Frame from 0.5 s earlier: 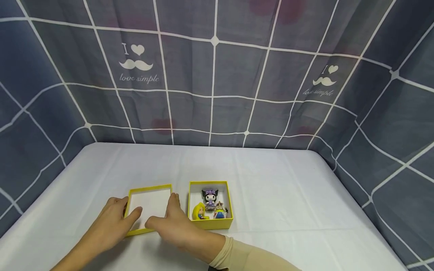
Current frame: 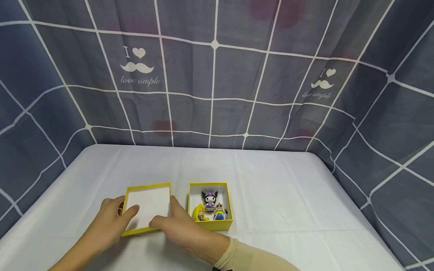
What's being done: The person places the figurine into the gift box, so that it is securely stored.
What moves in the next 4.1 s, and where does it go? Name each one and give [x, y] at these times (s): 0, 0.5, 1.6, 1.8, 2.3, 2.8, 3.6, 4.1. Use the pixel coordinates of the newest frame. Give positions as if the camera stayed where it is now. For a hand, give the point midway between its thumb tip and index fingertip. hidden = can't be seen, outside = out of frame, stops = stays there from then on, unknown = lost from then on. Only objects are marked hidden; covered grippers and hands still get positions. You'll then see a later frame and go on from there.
yellow gift box lid: [146, 209] [157, 195] [196, 175] [198, 173] [202, 175] [206, 179] [210, 196] [211, 200]
left hand: [132, 210] [141, 194] [172, 170] [175, 169] [178, 174] [183, 192] [188, 220] [189, 221]
right hand: [156, 210] [168, 196] [212, 175] [216, 175] [220, 173] [224, 184] [229, 211] [229, 214]

